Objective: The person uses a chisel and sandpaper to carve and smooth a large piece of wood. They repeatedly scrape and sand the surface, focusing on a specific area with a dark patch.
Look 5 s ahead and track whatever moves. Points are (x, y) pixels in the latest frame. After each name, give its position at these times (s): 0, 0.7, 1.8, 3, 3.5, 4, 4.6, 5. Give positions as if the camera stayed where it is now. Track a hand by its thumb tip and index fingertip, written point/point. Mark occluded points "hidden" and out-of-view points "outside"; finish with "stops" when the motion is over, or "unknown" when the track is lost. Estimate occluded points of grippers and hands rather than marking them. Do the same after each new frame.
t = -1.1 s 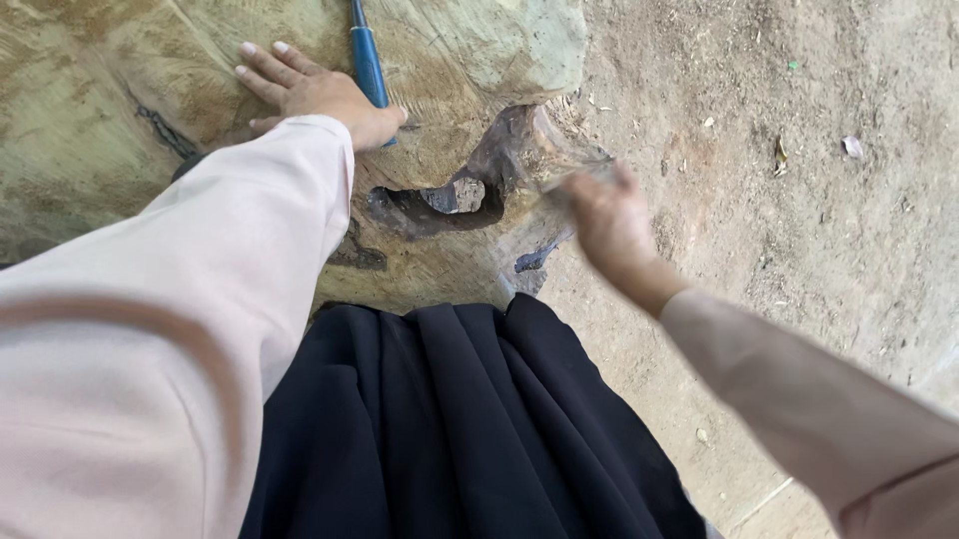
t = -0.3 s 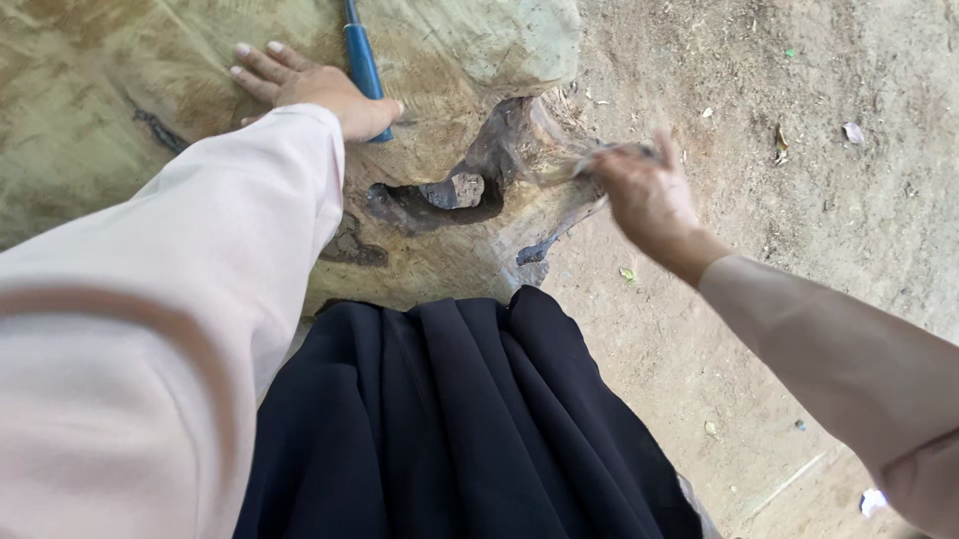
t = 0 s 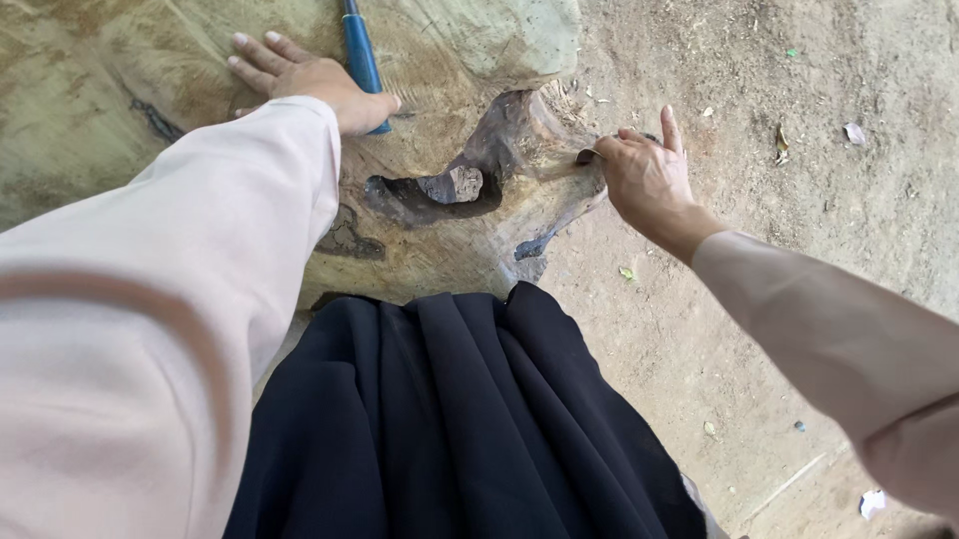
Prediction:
dark piece of sandpaper: (593, 154) (570, 150) (527, 160) (516, 147) (544, 124) (524, 162) (537, 129) (563, 115)
left hand: (392, 106)/(270, 35) (386, 105)/(260, 30) (383, 111)/(264, 38) (385, 121)/(251, 43) (389, 119)/(259, 41) (390, 118)/(260, 42) (390, 126)/(255, 48) (379, 130)/(246, 50)
right hand: (583, 176)/(571, 168) (567, 162)/(582, 175) (534, 157)/(546, 178) (540, 139)/(540, 140) (540, 152)/(541, 154) (532, 160)/(546, 164) (549, 143)/(551, 143) (574, 118)/(561, 132)

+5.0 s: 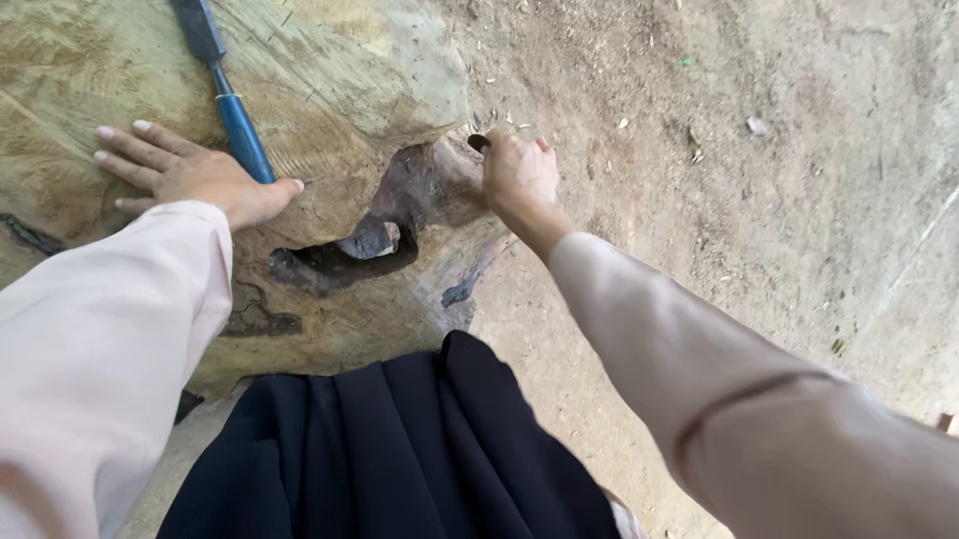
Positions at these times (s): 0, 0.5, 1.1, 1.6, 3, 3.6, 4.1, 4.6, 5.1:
dark piece of sandpaper: (478, 142) (434, 142) (426, 156) (479, 134) (443, 177) (409, 203) (425, 184) (426, 135) (432, 190)
left hand: (294, 181)/(138, 120) (301, 176)/(151, 114) (300, 175)/(147, 112) (304, 173)/(156, 111) (298, 179)/(146, 116) (296, 182)/(144, 119) (296, 181)/(143, 118) (293, 180)/(137, 114) (305, 181)/(152, 114)
right hand: (488, 144)/(479, 158) (455, 153)/(456, 154) (432, 164)/(430, 166) (445, 148)/(448, 149) (438, 189)/(454, 196) (430, 196)/(444, 204) (452, 183)/(460, 190) (437, 166)/(438, 165) (446, 195)/(460, 192)

